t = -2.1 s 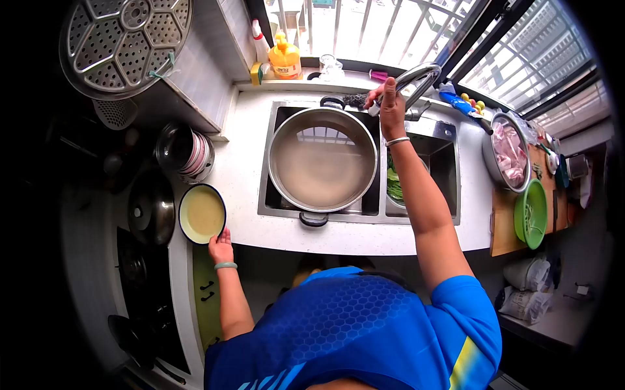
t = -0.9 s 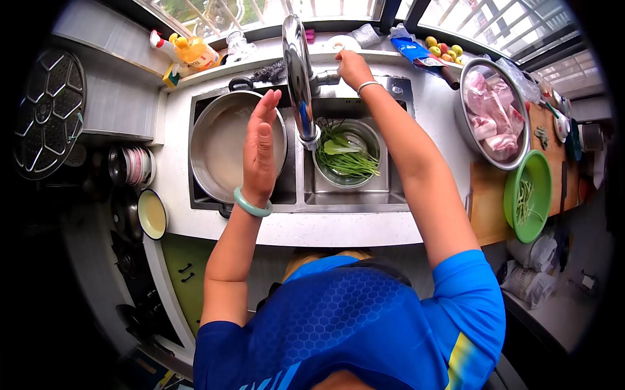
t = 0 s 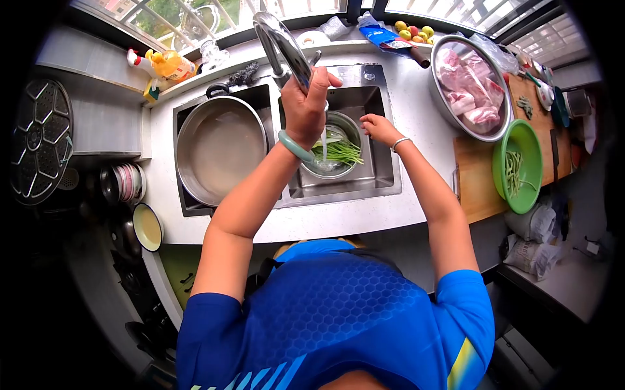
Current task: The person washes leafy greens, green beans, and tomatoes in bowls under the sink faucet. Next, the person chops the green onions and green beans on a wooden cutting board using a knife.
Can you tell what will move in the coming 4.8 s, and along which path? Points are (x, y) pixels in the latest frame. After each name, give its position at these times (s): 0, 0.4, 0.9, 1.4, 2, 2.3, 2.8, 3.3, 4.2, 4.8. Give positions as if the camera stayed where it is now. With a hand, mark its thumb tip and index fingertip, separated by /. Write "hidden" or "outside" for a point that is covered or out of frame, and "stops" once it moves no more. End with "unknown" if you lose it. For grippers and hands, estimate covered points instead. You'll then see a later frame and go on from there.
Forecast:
chrome gooseneck faucet: (283, 47) (292, 34) (285, 26) stops
bunch of green onions and leafy greens: (337, 151) (337, 151) (337, 151) (337, 151) (337, 151) (337, 151) (316, 143) (315, 142) (311, 150) (305, 146)
left hand: (321, 70)/(328, 86) (332, 62)/(343, 68) (288, 163)/(291, 157) (304, 178)/(303, 175) (308, 172)/(307, 169) (316, 167)/(314, 166) (317, 154)/(320, 162) (315, 155)/(330, 153) (303, 146)/(311, 143) (302, 149)/(308, 146)
right hand: (364, 125)/(361, 122) (354, 148)/(352, 146) (353, 131)/(353, 128) (322, 61)/(322, 54) (317, 62)/(314, 58) (327, 83)/(320, 70) (329, 152)/(332, 149) (321, 149)/(322, 151) (311, 151)/(310, 144) (306, 147)/(304, 146)

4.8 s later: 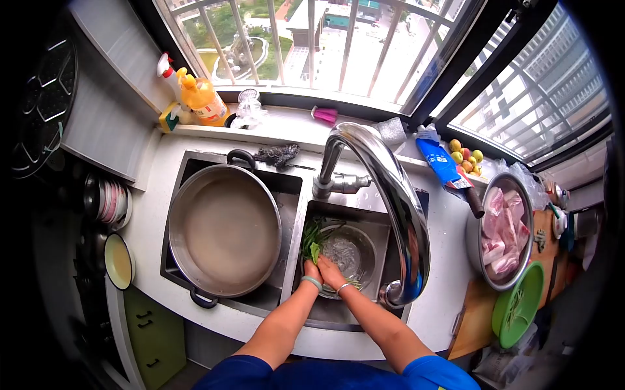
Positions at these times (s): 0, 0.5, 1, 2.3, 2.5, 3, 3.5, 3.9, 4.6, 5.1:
bunch of green onions and leafy greens: (314, 249) (323, 258) (323, 249) (335, 253) (375, 268) (342, 254) (377, 302) (464, 303) (459, 297) (459, 297)
green plastic basin: (519, 304) (519, 304) (519, 304) (519, 304) (519, 304) (519, 304) (519, 304) (519, 304) (519, 306) (526, 337)
bunch of green beans: (514, 307) (514, 307) (514, 307) (514, 307) (514, 307) (514, 307) (514, 307) (514, 307) (514, 312) (520, 343)
left hand: (311, 253)/(319, 251) (307, 262)/(311, 264) (328, 266)/(341, 266) (324, 283)/(314, 275) (322, 289)/(312, 280) (315, 291)/(308, 282) (363, 291)/(371, 291) (433, 321)/(431, 309) (505, 325)/(502, 322) (503, 373)/(508, 362)
right hand: (319, 258)/(315, 253) (359, 246)/(356, 249) (333, 267)/(333, 262) (351, 270)/(344, 258) (390, 285)/(373, 273) (338, 263)/(336, 251) (390, 334)/(388, 312) (479, 332)/(486, 317) (510, 322)/(529, 305) (511, 352)/(532, 328)

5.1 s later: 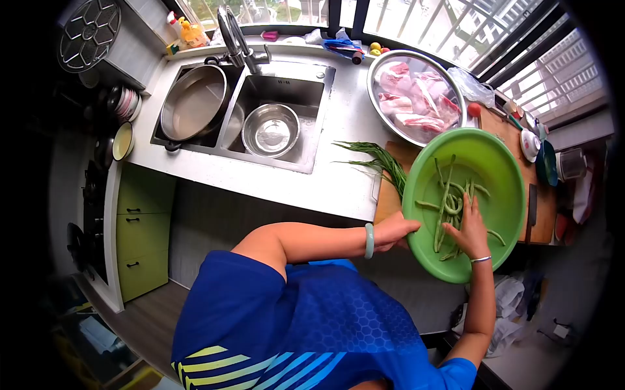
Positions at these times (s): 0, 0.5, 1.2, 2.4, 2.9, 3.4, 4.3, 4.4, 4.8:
small stainless steel bowl: (270, 131) (271, 131) (271, 131) (294, 75) (293, 72) (286, 80) (285, 106) (275, 110) (257, 110)
green plastic basin: (464, 205) (225, 166) (184, 173) (244, 124) (253, 133) (249, 138) (196, 178) (190, 180) (175, 190)
bunch of green beans: (454, 208) (227, 177) (191, 177) (244, 134) (253, 143) (248, 148) (200, 182) (194, 185) (180, 193)
left hand: (421, 227)/(430, 219) (202, 217)/(208, 208) (185, 221)/(186, 216) (229, 163)/(235, 159) (235, 170)/(241, 167) (231, 178)/(236, 174) (187, 228)/(190, 221) (184, 231)/(186, 225) (174, 239)/(177, 232)
right hand: (447, 226)/(470, 192) (305, 110)/(307, 110) (290, 145)/(291, 147) (326, 91)/(322, 92) (326, 85)/(323, 80) (323, 86)/(321, 82) (306, 116)/(311, 103) (300, 116)/(300, 98) (289, 117)/(282, 98)

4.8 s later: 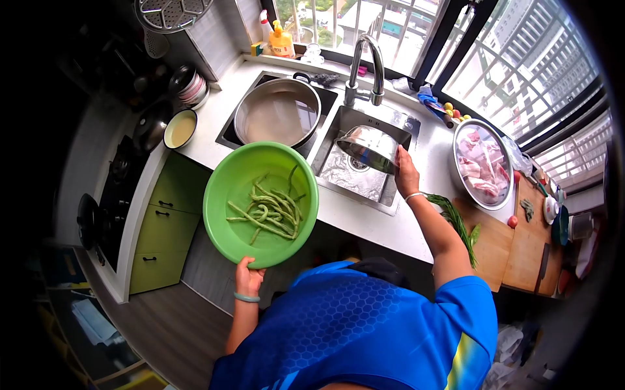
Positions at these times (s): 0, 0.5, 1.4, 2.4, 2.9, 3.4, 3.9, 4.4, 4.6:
small stainless steel bowl: (370, 148) (285, 115) (279, 113) stops
green plastic basin: (261, 205) (250, 225) (358, 153) stops
bunch of green beans: (270, 211) (256, 227) (366, 158) (380, 157) (374, 153) (365, 146) (356, 150) (360, 157) (353, 148)
left hand: (251, 257)/(252, 250) (241, 276)/(240, 268) (336, 179)/(337, 176) (348, 184)/(333, 183) (342, 187)/(319, 178) (343, 157)/(339, 152) (349, 154)/(349, 157) (343, 160)/(340, 162) (357, 149)/(351, 151)
right hand: (399, 164)/(401, 146) (293, 122)/(293, 124) (467, 230)/(464, 225) (526, 203)/(527, 200) (414, 107)/(410, 103) (375, 87)/(373, 87) (354, 157)/(370, 145) (369, 157)/(382, 149) (351, 154)/(355, 155)

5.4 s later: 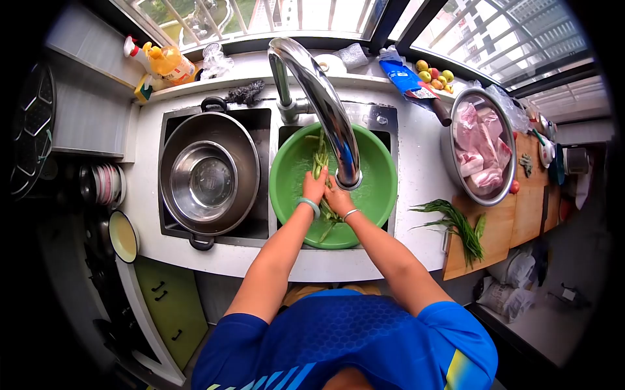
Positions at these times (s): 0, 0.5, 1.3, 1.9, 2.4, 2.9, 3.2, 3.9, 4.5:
bunch of green beans: (322, 175) (322, 189) (320, 191) (328, 186) (318, 175) (316, 198) (323, 194) (322, 196) (340, 198)
left hand: (326, 169)/(317, 170) (326, 199)/(316, 197) (305, 180)/(299, 174) (306, 200)/(294, 196) (309, 190)/(302, 188) (313, 175)/(306, 172) (305, 183)/(293, 186) (312, 195)/(305, 196) (325, 198)/(330, 197)
right hand: (324, 183)/(326, 177) (327, 199)/(334, 187) (339, 182)/(339, 168) (339, 137)/(334, 120) (344, 187)/(348, 183) (325, 181)/(331, 176) (354, 187)/(357, 178) (338, 184)/(345, 182) (337, 210)/(339, 197)

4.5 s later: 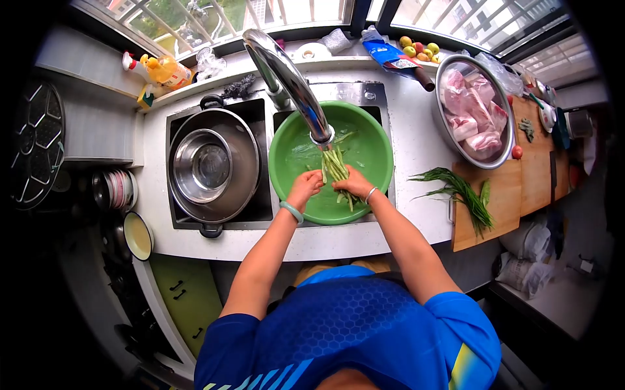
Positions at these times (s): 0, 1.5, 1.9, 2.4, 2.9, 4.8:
bunch of green beans: (337, 174) (453, 195) (518, 193) (503, 186) (503, 186) hidden
left hand: (321, 173)/(327, 173) (435, 235)/(435, 206) (485, 238)/(491, 222) (513, 213)/(517, 200) (533, 209)/(526, 207) (509, 334)/(509, 333)
right hand: (335, 185)/(336, 173) (442, 226)/(451, 210) (516, 198)/(516, 196) (523, 193)/(522, 189) (511, 207)/(508, 202) (458, 377)/(459, 376)

